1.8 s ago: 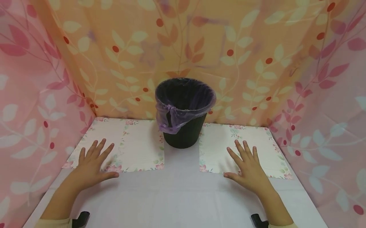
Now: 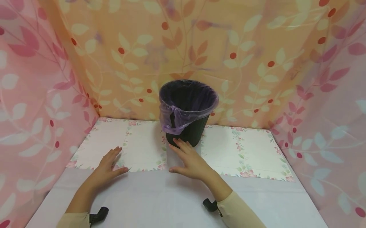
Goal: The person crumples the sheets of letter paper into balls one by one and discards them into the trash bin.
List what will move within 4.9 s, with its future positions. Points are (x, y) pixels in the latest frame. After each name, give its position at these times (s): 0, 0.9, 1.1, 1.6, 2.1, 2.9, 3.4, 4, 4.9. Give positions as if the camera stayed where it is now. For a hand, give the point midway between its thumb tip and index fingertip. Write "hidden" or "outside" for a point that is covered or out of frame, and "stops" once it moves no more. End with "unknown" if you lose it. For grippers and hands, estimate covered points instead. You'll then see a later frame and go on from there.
floral-bordered white letter paper: (146, 144) (146, 144) (146, 144) (146, 144) (146, 144) (146, 144) (142, 149) (139, 151) (140, 148)
left hand: (122, 160) (123, 162) (122, 163) (125, 164) (124, 165) (123, 166) (124, 164) (124, 162) (127, 153)
right hand: (168, 158) (149, 151) (147, 150) (145, 155) (146, 159) (149, 150) (148, 151) (145, 149) (149, 151)

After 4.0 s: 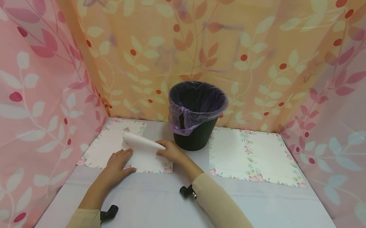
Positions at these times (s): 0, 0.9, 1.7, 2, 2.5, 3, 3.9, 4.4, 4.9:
floral-bordered white letter paper: (148, 151) (151, 147) (175, 153) (184, 156) (192, 158) (200, 161) (201, 178) (203, 185) (194, 169)
left hand: (132, 161) (137, 152) (165, 154) (175, 157) (183, 162) (180, 166) (186, 170) (188, 176) (178, 163)
right hand: (153, 149) (158, 151) (183, 160) (191, 163) (194, 176) (207, 164) (204, 164) (202, 164) (194, 164)

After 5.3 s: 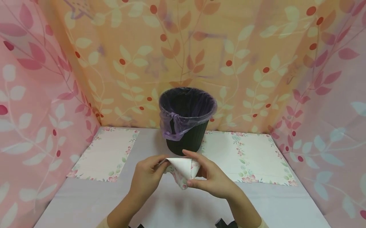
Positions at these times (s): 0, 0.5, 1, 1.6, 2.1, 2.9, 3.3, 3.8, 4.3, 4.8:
floral-bordered white letter paper: (183, 171) (178, 169) (178, 170) (180, 172) (180, 170) (176, 167) (176, 167) (179, 173) (183, 166) (187, 168)
left hand: (170, 163) (175, 161) (178, 167) (178, 173) (176, 172) (175, 169) (171, 169) (173, 170) (179, 169) (181, 171)
right hand: (185, 167) (178, 170) (174, 173) (179, 171) (180, 172) (181, 172) (180, 172) (186, 177) (180, 166) (187, 164)

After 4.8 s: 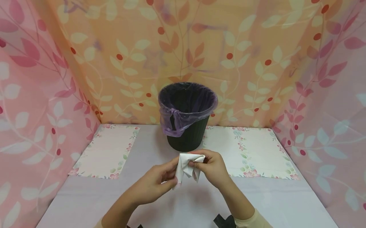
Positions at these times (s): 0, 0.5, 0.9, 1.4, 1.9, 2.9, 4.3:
floral-bordered white letter paper: (188, 165) (184, 165) (175, 165) (179, 176) (184, 180) (178, 163) (177, 164)
left hand: (182, 169) (183, 167) (173, 161) (176, 170) (184, 173) (173, 163) (173, 160)
right hand: (188, 161) (180, 164) (178, 170) (183, 186) (183, 181) (182, 164) (185, 171)

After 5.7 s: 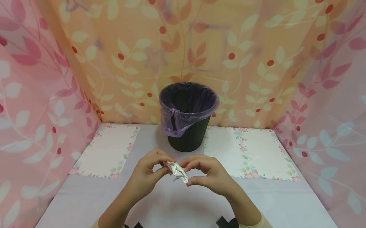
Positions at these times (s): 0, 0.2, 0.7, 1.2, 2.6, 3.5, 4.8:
floral-bordered white letter paper: (178, 172) (179, 176) (183, 169) (185, 169) (176, 163) (181, 166) (181, 172)
left hand: (172, 167) (175, 172) (180, 169) (181, 167) (171, 162) (174, 169) (176, 171)
right hand: (185, 180) (182, 181) (182, 170) (188, 167) (178, 165) (182, 168) (184, 176)

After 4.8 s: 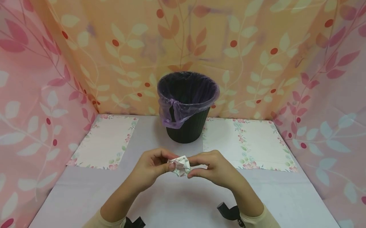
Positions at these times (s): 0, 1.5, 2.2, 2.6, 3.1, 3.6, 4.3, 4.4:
floral-bordered white letter paper: (180, 166) (181, 157) (180, 158) (182, 156) (180, 156) (182, 156) (191, 148) (191, 147)
left hand: (175, 164) (180, 161) (178, 164) (181, 160) (176, 155) (180, 159) (163, 145) (162, 142)
right hand: (183, 169) (183, 154) (180, 160) (185, 153) (180, 158) (182, 161) (193, 151) (194, 150)

